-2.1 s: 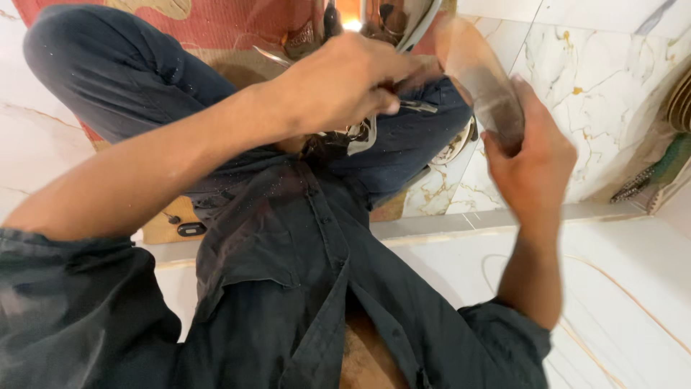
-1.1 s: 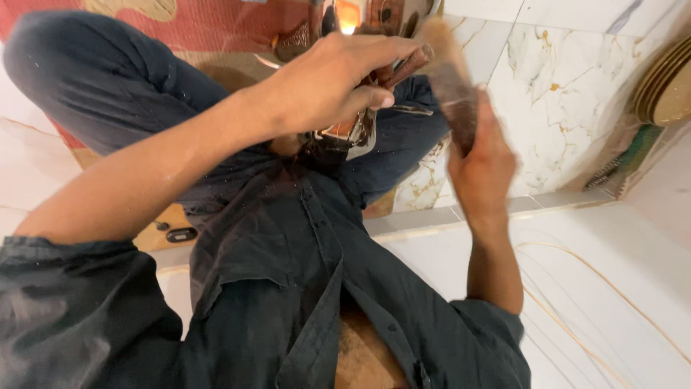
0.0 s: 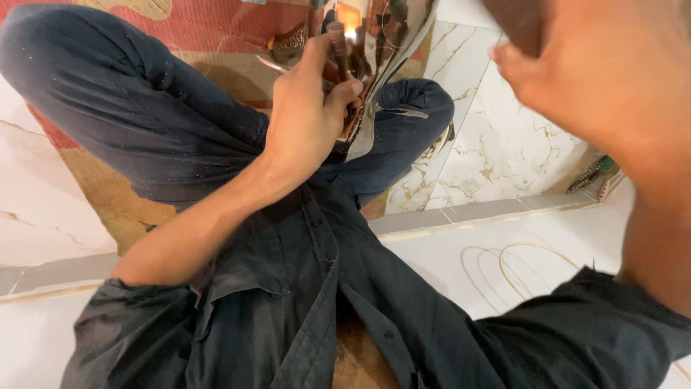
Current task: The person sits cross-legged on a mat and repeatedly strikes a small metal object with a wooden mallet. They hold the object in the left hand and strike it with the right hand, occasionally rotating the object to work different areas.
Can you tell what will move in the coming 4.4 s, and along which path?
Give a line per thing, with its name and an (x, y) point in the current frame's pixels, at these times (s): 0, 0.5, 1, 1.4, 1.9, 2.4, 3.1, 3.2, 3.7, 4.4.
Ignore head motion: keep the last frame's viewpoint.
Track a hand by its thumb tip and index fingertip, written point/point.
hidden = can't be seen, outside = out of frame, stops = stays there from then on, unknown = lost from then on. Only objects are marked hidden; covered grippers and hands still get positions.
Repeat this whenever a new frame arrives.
long wooden mallet stick: (520, 19) (448, 28) (483, 5) (507, 14) (556, 19) (624, 80) (545, 134) (557, 150) (511, 104) (641, 30)
small metal chisel: (340, 56) (350, 78) (360, 74) (370, 57) (380, 51) (386, 78) (445, 111) (445, 115) (444, 64) (436, 35)
left hand: (352, 82)/(339, 43) (370, 96)/(351, 65) (382, 88)/(365, 66) (382, 86)/(366, 33) (391, 77)/(378, 27) (392, 105)/(395, 57) (427, 130)/(459, 105) (428, 137)/(464, 111) (431, 99)/(461, 37) (439, 75)/outside
right hand: (507, 53)/(535, 5) (517, 42)/(549, 0) (547, 13)/outside (587, 41)/outside (536, 53)/(559, 3) (562, 100)/(604, 73) (507, 148)/(562, 122) (505, 154)/(566, 134) (510, 137)/(571, 79) (650, 82)/outside

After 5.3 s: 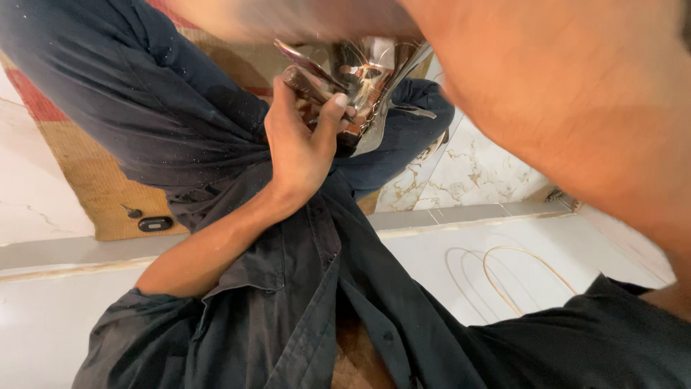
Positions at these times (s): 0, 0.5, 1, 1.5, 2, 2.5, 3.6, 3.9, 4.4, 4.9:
long wooden mallet stick: (356, 17) (474, 38) (558, 82) (630, 181) (574, 165) (656, 96) (523, 21) (541, 82) (524, 183) (465, 191)
small metal chisel: (310, 90) (361, 98) (431, 90) (541, 146) (503, 94) (481, 91) (385, 92) outside (501, 135) (460, 158)
left hand: (336, 93)/(317, 81) (387, 112)/(374, 88) (421, 115)/(423, 89) (527, 163)/(554, 144) (499, 125)/(525, 78) (470, 119)/(487, 70) (410, 86)/(392, 76) (387, 27)/outside (470, 139)/(519, 131) (443, 147)/(467, 159)
right hand: (453, 47)/(433, 6) (566, 80)/(533, 19) (557, 113)/(589, 45) (583, 179)/(680, 160) (529, 177)/(592, 151) (607, 121)/outside (570, 59)/(538, 12) (589, 98)/(622, 29) (480, 188)/(540, 184) (456, 175)/(478, 181)

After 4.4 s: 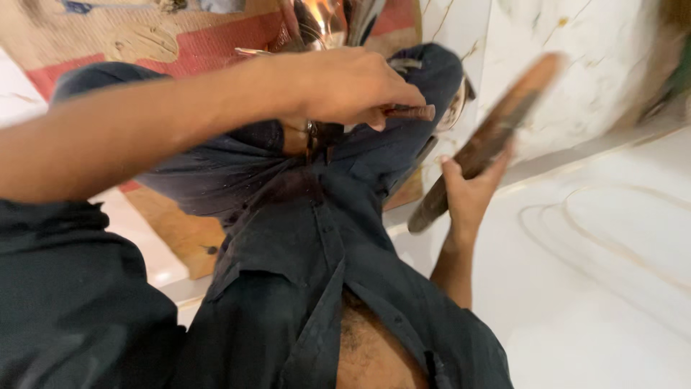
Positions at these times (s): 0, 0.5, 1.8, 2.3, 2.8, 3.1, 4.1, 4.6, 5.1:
long wooden mallet stick: (488, 140) (439, 168) (430, 120) (422, 48) (483, 57) (471, 96) (433, 149) (482, 161) (457, 121)
small metal chisel: (404, 112) (387, 144) (319, 67) (318, 64) (356, 63) (389, 79) (375, 122) (388, 11) (385, 102)
left hand: (379, 126)/(418, 102) (363, 141)/(397, 142) (337, 83)/(315, 42) (339, 78)/(325, 47) (361, 88)/(362, 59) (376, 104)/(395, 67) (358, 124)/(386, 117) (390, 70)/(391, 53) (357, 116)/(396, 97)
right hand: (445, 161)/(508, 136) (427, 155)/(446, 154) (439, 143)/(440, 82) (457, 67)/(461, 33) (500, 95)/(491, 35) (477, 116)/(503, 66) (426, 139)/(436, 142) (443, 140)/(484, 137) (424, 130)/(444, 117)

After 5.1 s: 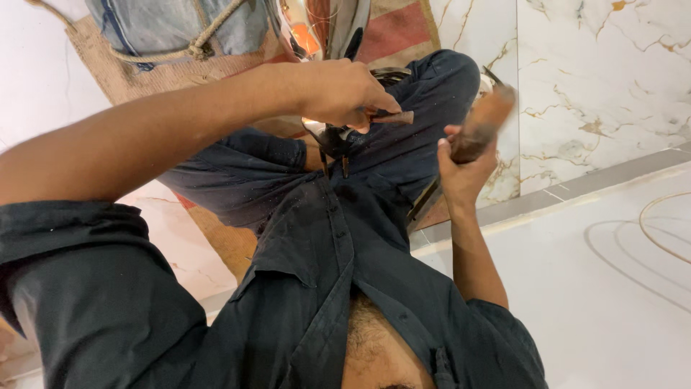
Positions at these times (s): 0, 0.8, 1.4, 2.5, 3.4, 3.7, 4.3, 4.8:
long wooden mallet stick: (477, 132) (460, 137) (461, 111) (512, 48) (448, 126) (491, 136) (443, 99) (433, 46)
small metal chisel: (389, 118) (389, 111) (311, 100) (364, 92) (384, 97) (381, 110) (368, 93) (275, 102)
left hand: (364, 132)/(399, 112) (367, 127)/(386, 106) (338, 104)/(315, 82) (359, 115)/(369, 83) (371, 122)/(392, 89) (365, 127)/(391, 106) (358, 112)/(375, 78) (316, 105)/(294, 92)
right hand: (444, 144)/(463, 130) (433, 158)/(449, 141) (445, 138)/(474, 96) (480, 89)/(533, 27) (424, 155)/(463, 116) (446, 146)/(494, 117) (441, 122)/(478, 65) (457, 70)/(441, 13)

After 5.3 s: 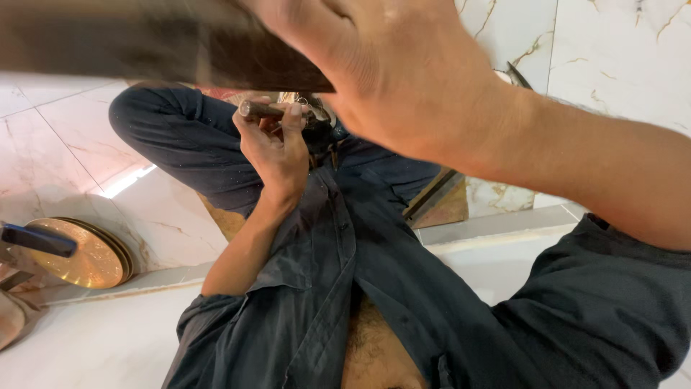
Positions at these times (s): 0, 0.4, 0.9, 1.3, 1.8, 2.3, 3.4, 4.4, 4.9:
long wooden mallet stick: (248, 49) (349, 41) (433, 32) (524, 110) (435, 129) (407, 137) (440, 4) (341, 36) (417, 16)
small metal chisel: (265, 111) (282, 90) (336, 66) (364, 87) (378, 110) (368, 53) (321, 57) (282, 126) (301, 76)
left hand: (293, 105)/(270, 100) (304, 93)/(290, 80) (340, 94)/(346, 57) (353, 109)/(372, 80) (358, 123)/(380, 105) (360, 83)/(379, 40) (334, 81)/(326, 41) (303, 100)/(280, 97) (322, 79)/(312, 59)
right hand: (347, 44)/outside (409, 16)/outside (447, 75)/(449, 2) (449, 127)/(513, 94) (426, 143)/(468, 120) (407, 156)/(433, 118) (457, 51)/outside (353, 3)/outside outside

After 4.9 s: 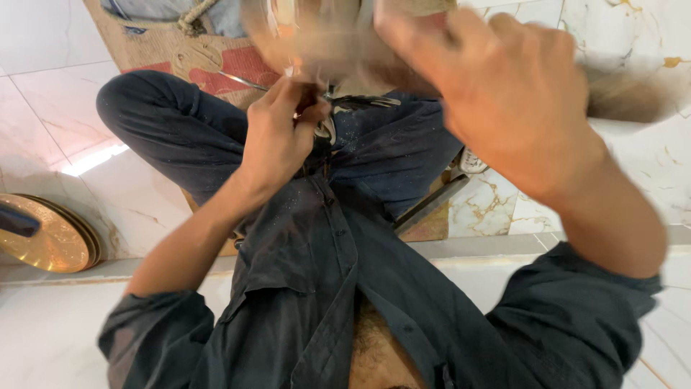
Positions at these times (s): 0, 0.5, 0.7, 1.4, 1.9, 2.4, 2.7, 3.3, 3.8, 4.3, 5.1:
long wooden mallet stick: (416, 70) (498, 86) (491, 112) (401, 153) (503, 138) (495, 50) (524, 18) (462, 11) (489, 6) (333, 52) (453, 14)
small metal chisel: (306, 97) (349, 90) (362, 103) (327, 40) (374, 86) (353, 64) (312, 69) (294, 93) (280, 113) (286, 140) (314, 74)
left hand: (324, 102)/(317, 84) (345, 117)/(357, 82) (351, 126)/(358, 99) (353, 75)/(354, 48) (358, 110)/(381, 74) (347, 92)/(355, 52) (329, 94)/(318, 56) (319, 99)/(300, 88) (313, 108)/(284, 103) (305, 112)/(291, 106) (331, 94)/(321, 72)
right hand: (458, 58)/(399, 11) (446, 127)/(491, 66) (435, 145)/(481, 99) (406, 177)/(432, 141) (456, 150)/(515, 118) (463, 106)/(491, 26) (478, 66)/outside (451, 13)/outside outside (387, 10)/outside (467, 40)/outside

